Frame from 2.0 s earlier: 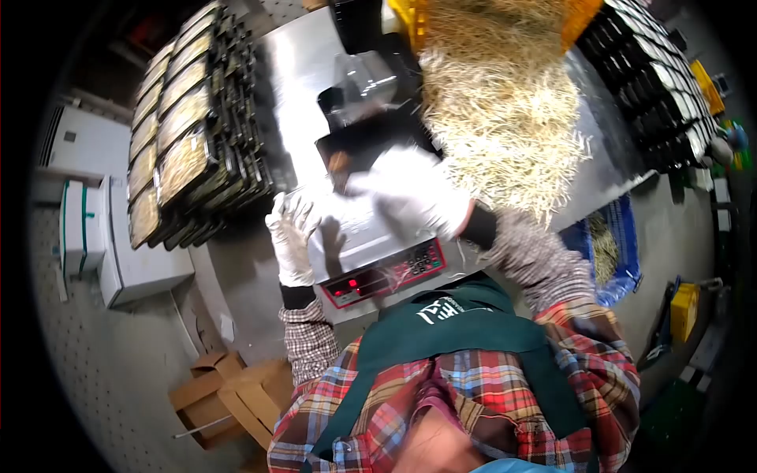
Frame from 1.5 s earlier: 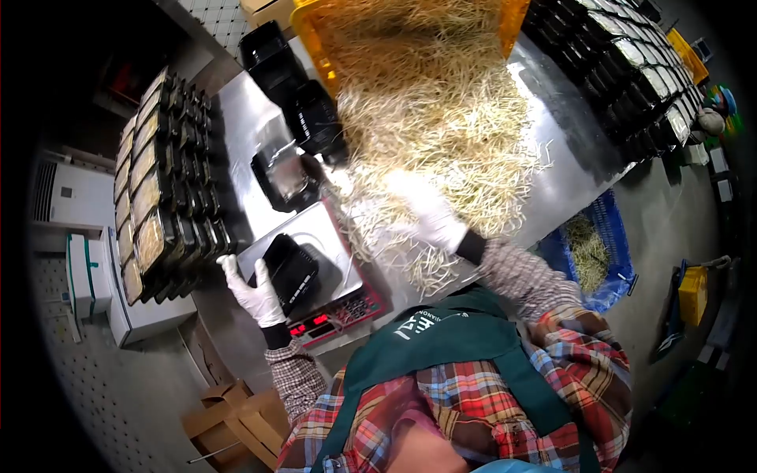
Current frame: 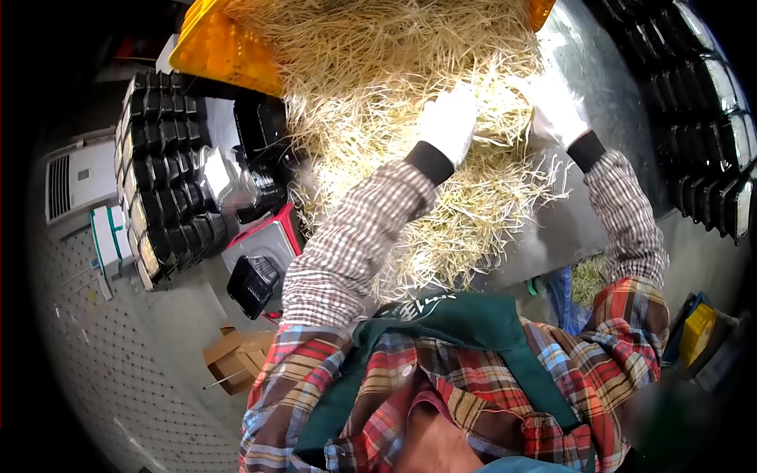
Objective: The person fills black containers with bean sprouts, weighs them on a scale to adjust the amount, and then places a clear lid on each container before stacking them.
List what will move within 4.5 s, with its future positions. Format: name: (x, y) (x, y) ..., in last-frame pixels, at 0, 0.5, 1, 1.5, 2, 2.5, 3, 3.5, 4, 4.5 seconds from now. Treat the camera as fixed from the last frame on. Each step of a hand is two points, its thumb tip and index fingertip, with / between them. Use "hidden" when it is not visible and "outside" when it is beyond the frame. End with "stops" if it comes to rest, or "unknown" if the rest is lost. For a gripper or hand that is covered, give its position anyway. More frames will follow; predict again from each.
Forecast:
bunch of bean sprouts: (502, 112) (420, 182) (432, 205) (424, 182) (387, 237) (388, 203) (450, 207) (361, 225) (352, 232) (362, 206)
left hand: (465, 115)/(464, 102) (401, 220)/(387, 164) (411, 231)/(402, 194) (362, 223)/(364, 203) (392, 258)/(369, 214) (379, 203)/(374, 184) (372, 230)/(378, 214) (377, 283)/(350, 259) (372, 263)/(375, 249) (252, 315)/(247, 310)
right hand: (536, 104)/(508, 76) (461, 192)/(433, 128) (469, 219)/(448, 176) (445, 200)/(436, 153) (414, 262)/(382, 220) (410, 208)/(384, 174) (473, 194)/(459, 180) (381, 241)/(349, 200) (373, 245)/(349, 195) (375, 223)/(361, 174)

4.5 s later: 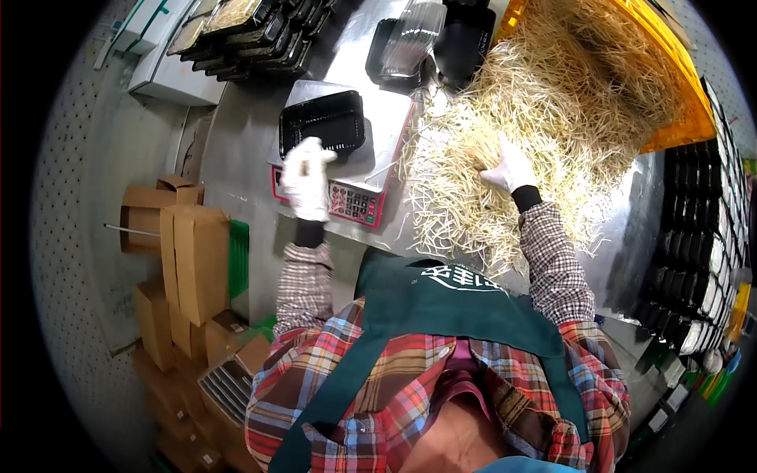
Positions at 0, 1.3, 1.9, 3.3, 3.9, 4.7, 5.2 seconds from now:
black plastic container: (322, 125) (367, 134) (364, 136) (355, 134) stops
bunch of bean sprouts: (485, 154) (330, 136) (332, 135) (342, 132) (355, 135) (343, 135) (343, 135)
left hand: (317, 150)/(314, 141) (327, 109)/(338, 104) (332, 156)/(329, 107) (323, 153)/(329, 109) (352, 138)/(341, 102) (250, 89)/(265, 71) (347, 140)/(345, 111)
right hand: (486, 173)/(505, 134) (340, 133)/(320, 107) (350, 143)/(326, 110) (486, 31)/(495, 30) (371, 140)/(359, 126) (373, 93)/(363, 87) (445, 152)/(437, 125)

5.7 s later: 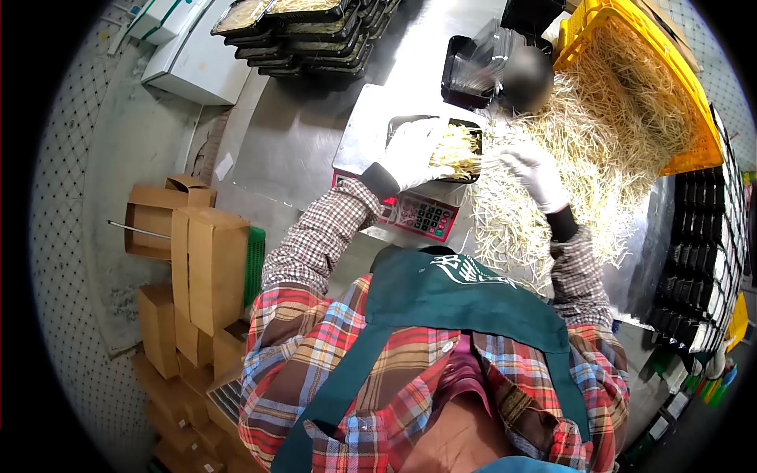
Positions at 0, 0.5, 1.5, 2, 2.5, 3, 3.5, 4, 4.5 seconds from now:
black plastic container: (436, 149) (436, 149) (436, 149) (439, 150) (440, 149) (436, 151) (439, 150) (432, 168) (431, 156)
bunch of bean sprouts: (452, 149) (452, 149) (435, 149) (448, 149) (453, 150) (441, 155) (441, 150) (444, 167) (444, 154)
left hand: (449, 166)/(446, 126) (368, 134)/(358, 105) (441, 169)/(445, 122) (431, 171)/(434, 116) (438, 145)/(446, 118) (423, 132)/(423, 113) (419, 128)/(417, 117) (432, 162)/(426, 140) (430, 148)/(427, 127)
right hand: (504, 161)/(501, 154) (580, 162)/(576, 155) (442, 141)/(446, 131) (499, 171)/(509, 163) (569, 142)/(559, 140) (434, 129)/(428, 117) (505, 140)/(508, 118) (435, 118)/(431, 110) (485, 135)/(487, 132)

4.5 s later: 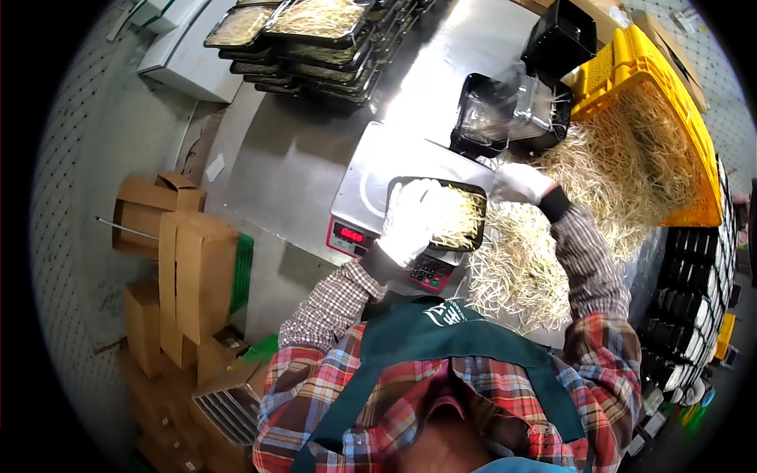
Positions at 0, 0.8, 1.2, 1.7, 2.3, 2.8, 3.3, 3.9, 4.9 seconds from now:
black plastic container: (436, 214) (446, 203) stops
clear plastic lid: hidden (501, 113) (483, 142) (361, 167) (337, 198) (330, 183) (387, 202) (451, 197) (448, 203)
left hand: (437, 213)/(437, 189) (336, 182)/(338, 163) (433, 180)/(374, 122) (313, 196)/(306, 176) (288, 214)/(282, 198) (287, 212)/(279, 194) (347, 216)/(344, 195) (451, 186)/(451, 166) (426, 174)/(413, 153)
right hand: (493, 193)/(494, 188) (523, 80)/(519, 74) (556, 140)/(533, 131) (521, 245)/(526, 235) (538, 211)/(532, 209) (519, 196)/(505, 186) (508, 223)/(513, 183) (494, 178)/(489, 169) (482, 212)/(490, 207)

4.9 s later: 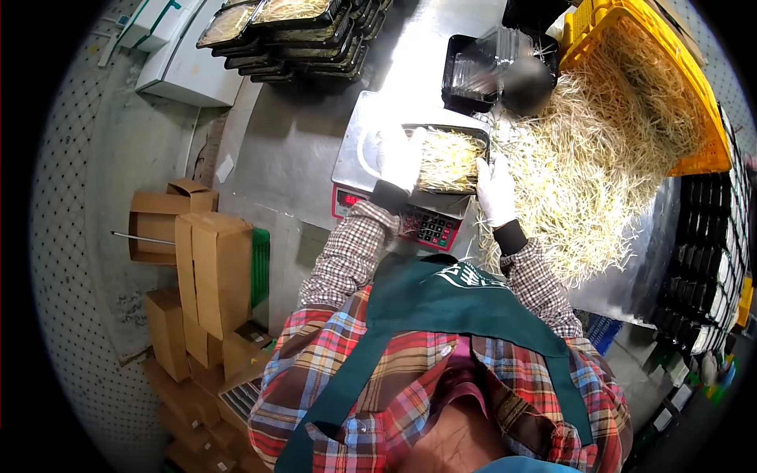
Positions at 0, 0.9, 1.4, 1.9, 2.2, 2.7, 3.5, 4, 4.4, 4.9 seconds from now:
black plastic container: (445, 160) (404, 159) (392, 149) (266, 102) stops
clear plastic lid: (445, 157) (404, 157) (392, 147) (265, 101) stops
bunch of bean sprouts: (446, 160) (401, 160) (387, 151) (266, 103) stops
bunch of bean sprouts: hidden hidden hidden hidden hidden hidden (583, 141) (608, 176) (582, 179) (574, 207)
left hand: (418, 130)/(403, 113) (371, 171)/(386, 174) (394, 171)/(394, 170) (271, 129)/(265, 125) (258, 110)/(247, 114) (545, 160)/(568, 146) (565, 126)/(582, 117) (578, 164)/(595, 136) (571, 196)/(578, 162) (555, 203)/(571, 177)
right hand: (479, 161)/(487, 156) (399, 133)/(410, 109) (392, 122)/(395, 104) (509, 201)/(521, 184) (527, 251)/(567, 231) (574, 219)/(610, 198) (591, 170)/(600, 139) (631, 203)/(633, 157) (579, 195)/(592, 159) (581, 235)/(589, 184)

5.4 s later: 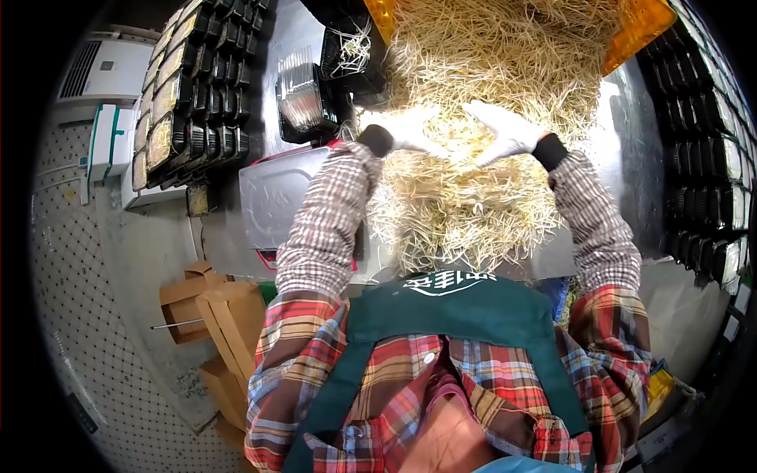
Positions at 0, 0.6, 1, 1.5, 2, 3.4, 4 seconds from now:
bunch of bean sprouts: (459, 142) (463, 184) (501, 175) (429, 172) (441, 165) (535, 159) (442, 161)
left hand: (440, 162)/(439, 117) (437, 196)/(441, 157) (439, 193)/(446, 169) (437, 174)/(425, 129) (420, 185)/(420, 137) (429, 180)/(434, 157) (424, 159)/(431, 127)
right hand: (480, 169)/(467, 108) (496, 190)/(473, 155) (539, 171)/(517, 148) (446, 213)/(433, 151) (461, 189)/(454, 130) (566, 175)/(546, 132) (454, 179)/(450, 135)

